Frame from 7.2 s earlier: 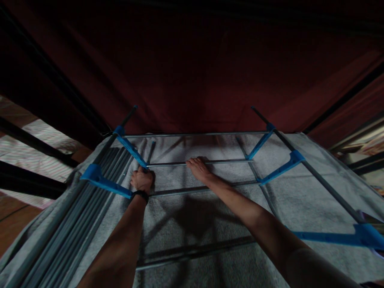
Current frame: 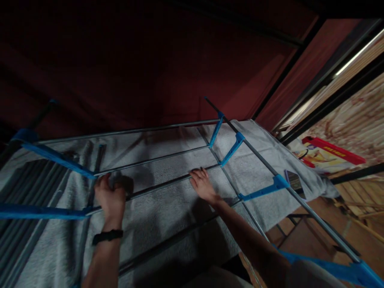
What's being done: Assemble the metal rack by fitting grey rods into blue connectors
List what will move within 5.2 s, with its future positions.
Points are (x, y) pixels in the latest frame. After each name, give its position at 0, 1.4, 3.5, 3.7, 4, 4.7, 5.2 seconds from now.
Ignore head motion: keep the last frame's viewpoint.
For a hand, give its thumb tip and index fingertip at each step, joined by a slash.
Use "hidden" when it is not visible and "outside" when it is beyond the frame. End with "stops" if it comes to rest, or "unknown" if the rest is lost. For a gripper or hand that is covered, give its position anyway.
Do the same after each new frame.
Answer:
left hand: (118, 182)/(111, 173) (128, 208)/(128, 197) unknown
right hand: (191, 179)/(187, 173) (177, 185)/(178, 184) (206, 216)/(205, 214) (191, 236)/(190, 229) (186, 234)/(188, 234) stops

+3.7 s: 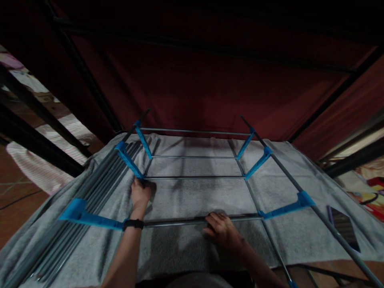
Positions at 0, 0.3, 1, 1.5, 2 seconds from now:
left hand: (147, 185)/(141, 179) (155, 198)/(153, 190) (126, 230)/(122, 229) (126, 223)/(126, 226) (126, 214)/(125, 217)
right hand: (206, 227)/(206, 222) (202, 225)/(204, 226) (203, 224)/(204, 226) (203, 224)/(203, 225) (200, 219)/(201, 221)

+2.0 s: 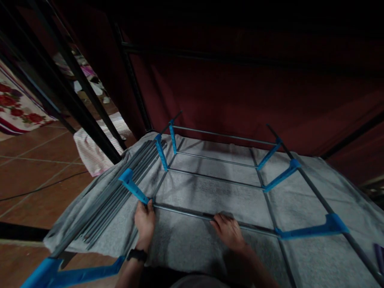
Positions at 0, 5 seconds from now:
left hand: (150, 201)/(149, 204) (151, 236)/(153, 225)
right hand: (214, 222)/(215, 224) (253, 205)/(254, 200)

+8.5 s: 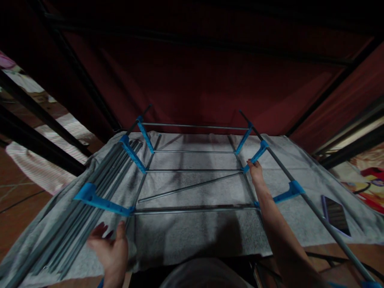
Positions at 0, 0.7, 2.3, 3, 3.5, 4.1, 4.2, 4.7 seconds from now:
metal rack frame with blue connectors: (195, 170) (193, 183) (193, 196) (196, 194) (198, 193) (197, 196) stops
left hand: (121, 220)/(103, 221) (113, 239)/(109, 236) unknown
right hand: (248, 161)/(248, 161) (252, 171)/(252, 171) (251, 198)/(255, 192) (230, 198)/(225, 193) (229, 195)/(224, 191) (234, 176)/(233, 176) (233, 175)/(232, 175) (230, 174)/(231, 174)

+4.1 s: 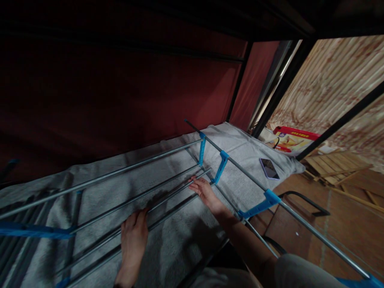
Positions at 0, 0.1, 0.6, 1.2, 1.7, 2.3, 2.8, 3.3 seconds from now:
grey metal rod: (154, 207) (153, 208) (153, 209) (152, 200) (154, 200) (154, 197) (157, 196) (152, 204)
left hand: (146, 217)/(149, 210) (145, 217)/(147, 210) (144, 219)/(144, 214) (135, 213)/(140, 205) (119, 226)/(122, 212) (85, 236)/(79, 237) (83, 228)/(81, 228) (67, 246)/(68, 240)

